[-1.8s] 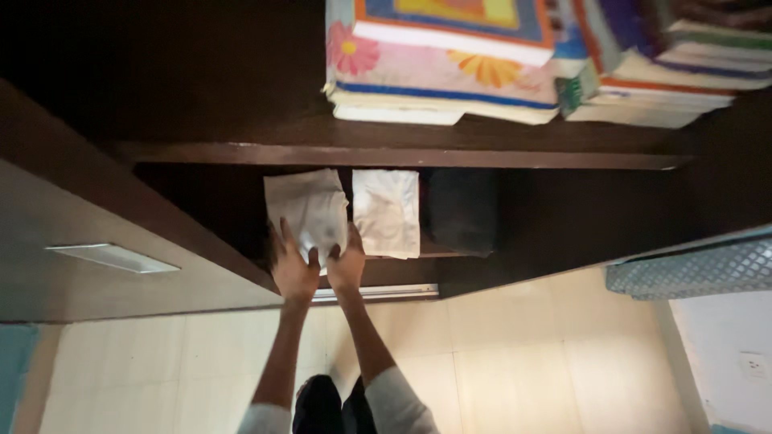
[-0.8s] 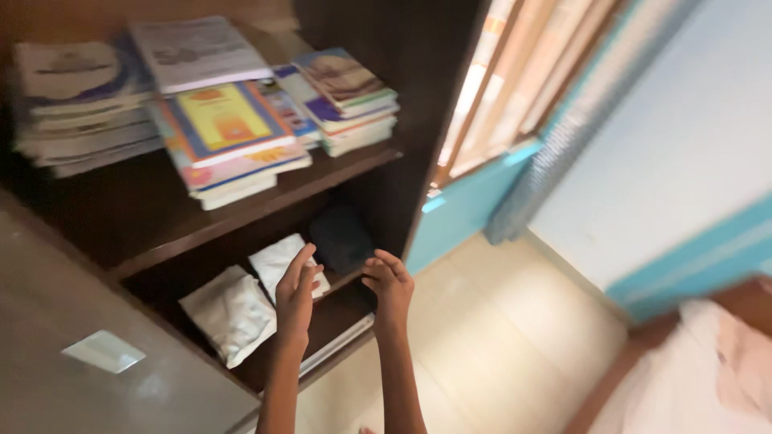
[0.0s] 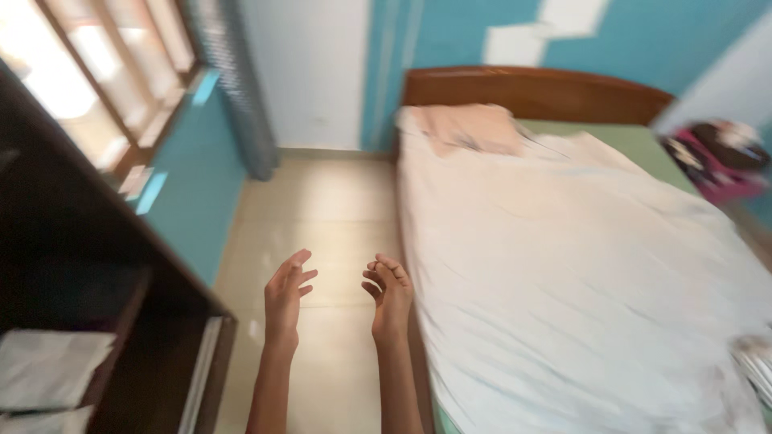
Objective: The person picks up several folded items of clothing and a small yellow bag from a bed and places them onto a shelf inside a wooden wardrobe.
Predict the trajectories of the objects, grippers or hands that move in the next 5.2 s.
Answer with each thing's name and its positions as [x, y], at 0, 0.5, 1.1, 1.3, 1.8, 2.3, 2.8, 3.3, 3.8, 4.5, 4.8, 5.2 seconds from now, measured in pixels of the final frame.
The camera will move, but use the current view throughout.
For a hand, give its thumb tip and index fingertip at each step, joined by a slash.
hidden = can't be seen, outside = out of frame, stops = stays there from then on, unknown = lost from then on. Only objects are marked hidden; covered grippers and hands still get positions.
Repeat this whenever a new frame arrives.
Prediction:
plain white folded cloth: [757, 364] [757, 364] [757, 364] [757, 364] [757, 364] [757, 364] [757, 364] [757, 364] [741, 299] [728, 311] [757, 308] outside
left hand: [298, 261]/[305, 253] [542, 328]/[543, 320] outside outside outside outside outside outside [752, 318]/[730, 301] [750, 307]/[724, 301] outside/[761, 290] outside
right hand: [381, 266]/[377, 258] [630, 365]/[625, 356] outside outside outside outside outside outside [771, 309]/outside [755, 308]/[751, 307] outside/[765, 300] outside

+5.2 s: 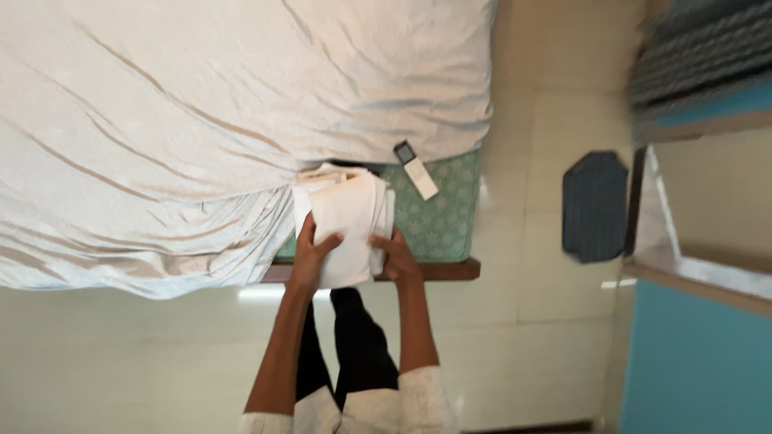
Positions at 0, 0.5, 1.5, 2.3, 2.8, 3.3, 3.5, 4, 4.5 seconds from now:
plain white folded cloth: [346, 227] [228, 303] outside outside outside hidden hidden outside outside
left hand: [341, 236]/[328, 206] [192, 350]/[138, 297] outside unknown
right hand: [370, 238]/[370, 217] [231, 312]/[242, 261] outside unknown

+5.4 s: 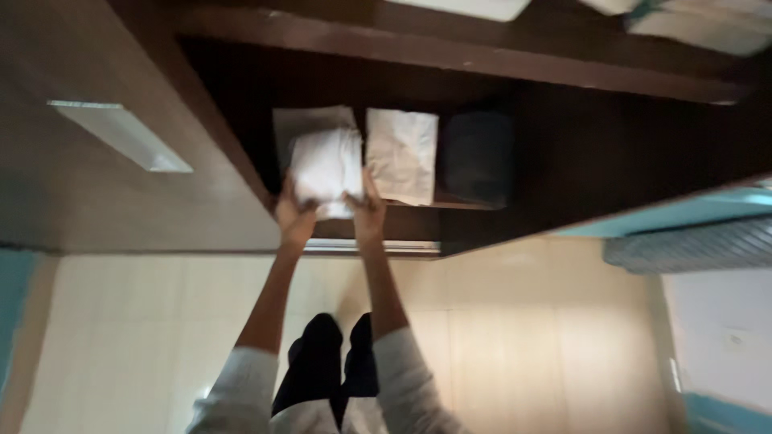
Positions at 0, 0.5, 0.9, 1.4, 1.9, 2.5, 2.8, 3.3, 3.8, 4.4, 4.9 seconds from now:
plain white folded cloth: [326, 171] [321, 156] [309, 139] [309, 139] [309, 139] [309, 139] hidden hidden hidden hidden hidden
left hand: [313, 201]/[288, 169] [315, 190]/[293, 160] [309, 198]/[281, 172] [348, 165]/[344, 135] [462, 254]/[478, 230] outside outside outside outside unknown
right hand: [340, 195]/[362, 168] [329, 192]/[355, 158] [326, 180]/[341, 151] [401, 185]/[408, 157] [520, 322]/[532, 302] outside outside outside unknown

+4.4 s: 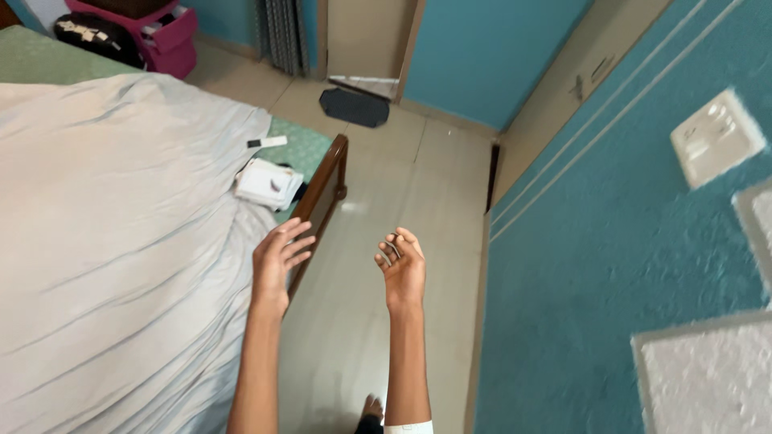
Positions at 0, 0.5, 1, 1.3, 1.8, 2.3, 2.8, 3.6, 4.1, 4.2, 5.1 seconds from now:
folded white cloth with brown print: [269, 184] [269, 184] [269, 184] [269, 184] [269, 184] [278, 174] [278, 173] [275, 155] [256, 166] [253, 179] [304, 323]
left hand: [283, 230]/[297, 220] [308, 164]/[316, 163] [282, 109]/[288, 111] [264, 90]/[268, 91] [244, 116]/[239, 118] [272, 178]/[262, 185] [272, 170]/[268, 178] [271, 143]/[261, 147] [248, 148]/[222, 156] [244, 157]/[216, 166] [318, 297]/[299, 351]
right hand: [401, 236]/[399, 229] [410, 154]/[405, 150] [338, 90]/[334, 88] [304, 80]/[300, 79] [283, 117]/[280, 119] [282, 157]/[286, 152] [280, 159]/[284, 160] [280, 142]/[276, 149] [259, 148]/[249, 155] [256, 158]/[242, 167] [291, 272]/[270, 298]

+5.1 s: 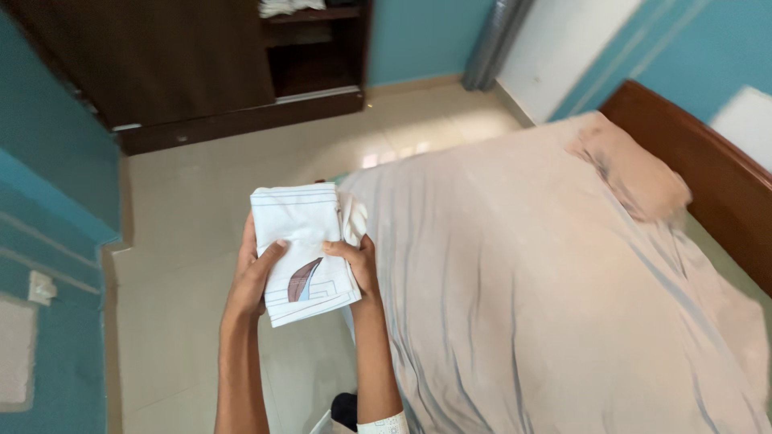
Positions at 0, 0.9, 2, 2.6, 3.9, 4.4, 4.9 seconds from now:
folded white cloth with brown print: [304, 253] [215, 77] outside outside outside outside outside
left hand: [285, 243]/[266, 204] [194, 78]/[176, 53] outside outside [255, 1]/[247, 5] outside outside
right hand: [329, 246]/[328, 223] [234, 74]/[237, 67] outside outside outside outside outside

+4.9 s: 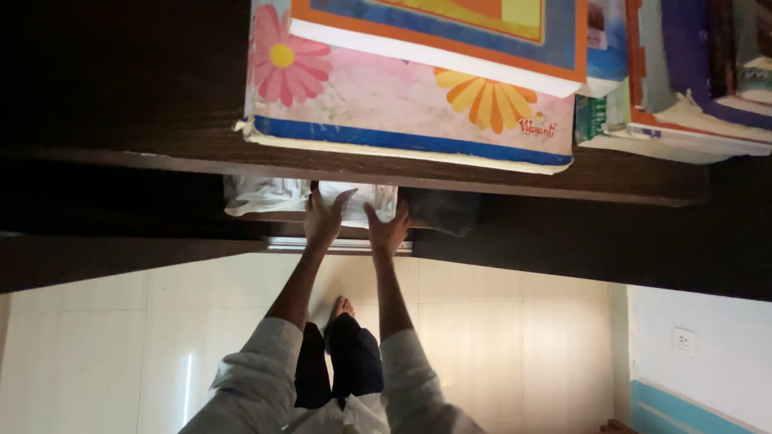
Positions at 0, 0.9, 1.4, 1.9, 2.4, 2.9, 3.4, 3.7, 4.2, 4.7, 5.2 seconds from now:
folded white cloth with brown print: [357, 204] [371, 187] [371, 187] [371, 187] [371, 187] [371, 187] hidden hidden hidden hidden hidden
left hand: [353, 194]/[315, 176] [337, 246]/[320, 226] [297, 250]/[275, 212] [306, 345]/[322, 288] outside outside outside outside outside outside outside
right hand: [362, 206]/[398, 195] [384, 250]/[386, 246] [405, 261]/[397, 239] [436, 393]/[434, 354] outside outside outside outside outside outside outside

